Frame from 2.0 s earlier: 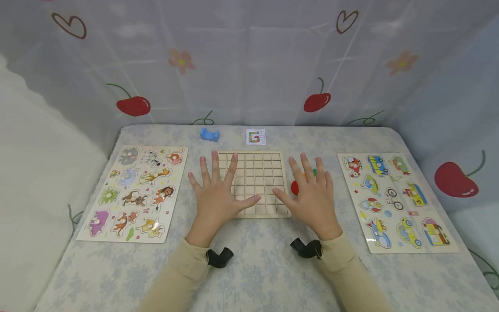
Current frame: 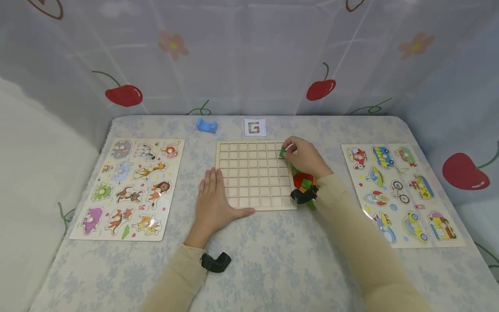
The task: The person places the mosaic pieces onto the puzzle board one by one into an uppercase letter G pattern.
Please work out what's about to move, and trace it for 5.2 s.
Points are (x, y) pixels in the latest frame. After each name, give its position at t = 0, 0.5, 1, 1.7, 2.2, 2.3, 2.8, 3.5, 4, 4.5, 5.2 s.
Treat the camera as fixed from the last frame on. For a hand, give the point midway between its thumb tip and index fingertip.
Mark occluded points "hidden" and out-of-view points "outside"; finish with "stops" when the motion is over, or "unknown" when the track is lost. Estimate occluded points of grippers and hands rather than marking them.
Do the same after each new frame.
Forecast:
dark green quarter-circle tile: (282, 153) (261, 153) stops
orange square tile: (309, 170) (309, 170) (310, 169) (311, 168) (267, 153) (259, 154) (253, 155) stops
light green square tile: (296, 170) (296, 170) (296, 170) (296, 170) (296, 170) (296, 170) (296, 170) (299, 167) (285, 157) (243, 154) (244, 154)
right hand: (285, 152) (263, 153) (288, 153) (311, 167) (269, 152) (262, 152) (255, 157) (301, 167) (287, 157) (247, 154) (272, 160)

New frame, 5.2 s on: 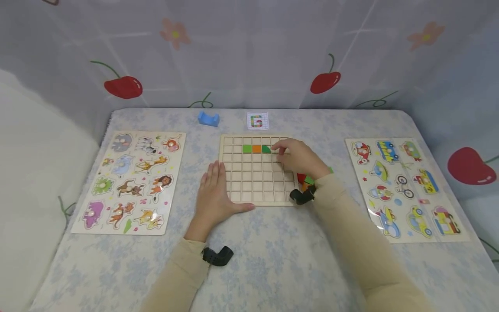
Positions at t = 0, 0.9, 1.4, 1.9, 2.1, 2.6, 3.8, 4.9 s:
dark green quarter-circle tile: hidden (326, 188) (330, 186) (303, 159) (283, 151) (245, 145) (237, 150) (238, 149)
right hand: (276, 155) (327, 193) (327, 189) (300, 161) (281, 152) (245, 147) (242, 152) (329, 173)

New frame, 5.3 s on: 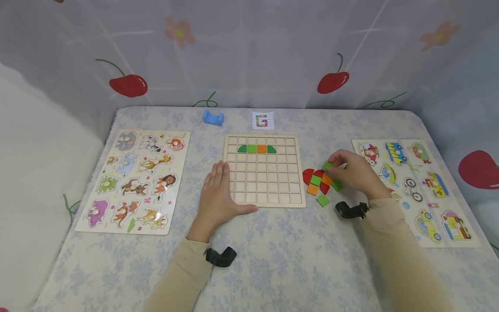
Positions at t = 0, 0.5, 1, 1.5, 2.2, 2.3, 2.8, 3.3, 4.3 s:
light green square tile: (327, 166) (266, 157) (241, 156) stops
orange square tile: (327, 179) (327, 179) (327, 179) (327, 179) (327, 178) (327, 178) (316, 165) (254, 158) (241, 166)
right hand: (328, 167) (267, 156) (243, 157) (273, 161) (326, 181) (327, 181) (314, 167) (253, 160) (246, 171)

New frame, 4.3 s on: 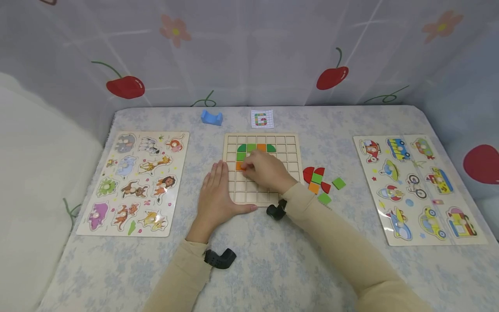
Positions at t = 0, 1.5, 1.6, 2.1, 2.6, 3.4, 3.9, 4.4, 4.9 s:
light green square tile: (338, 183) (334, 176) (323, 171) (255, 172) (240, 176) stops
red quarter-circle tile: (319, 171) (319, 171) (319, 171) (319, 171) (319, 171) (322, 169) (324, 169) (325, 167) (265, 174)
right hand: (245, 171) (335, 177) (326, 173) (258, 173) (243, 176) (307, 173) (327, 173) (324, 169) (267, 175)

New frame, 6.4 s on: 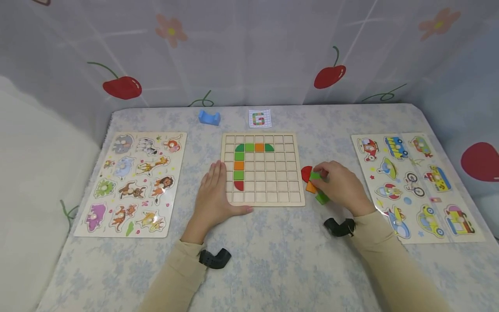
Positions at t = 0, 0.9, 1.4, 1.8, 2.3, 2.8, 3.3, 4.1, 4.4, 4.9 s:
light green square tile: (315, 176) (280, 175) (249, 184) stops
orange square tile: (311, 187) (311, 187) (311, 187) (311, 187) (314, 187) (312, 187) (267, 187) (260, 186) stops
right hand: (313, 178) (282, 176) (252, 185) (255, 192) (308, 188) (312, 188) (270, 188) (266, 190) (301, 185) (327, 188)

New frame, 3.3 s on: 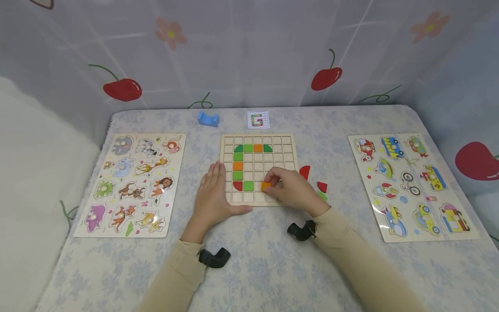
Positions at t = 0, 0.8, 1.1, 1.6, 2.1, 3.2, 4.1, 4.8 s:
red quarter-circle tile: (322, 186) (322, 186) (322, 186) (322, 184) (322, 184) (275, 183) (270, 185) (270, 185)
right hand: (268, 187) (265, 190) (299, 185) (325, 187) (323, 186) (277, 186) (287, 189) (317, 201)

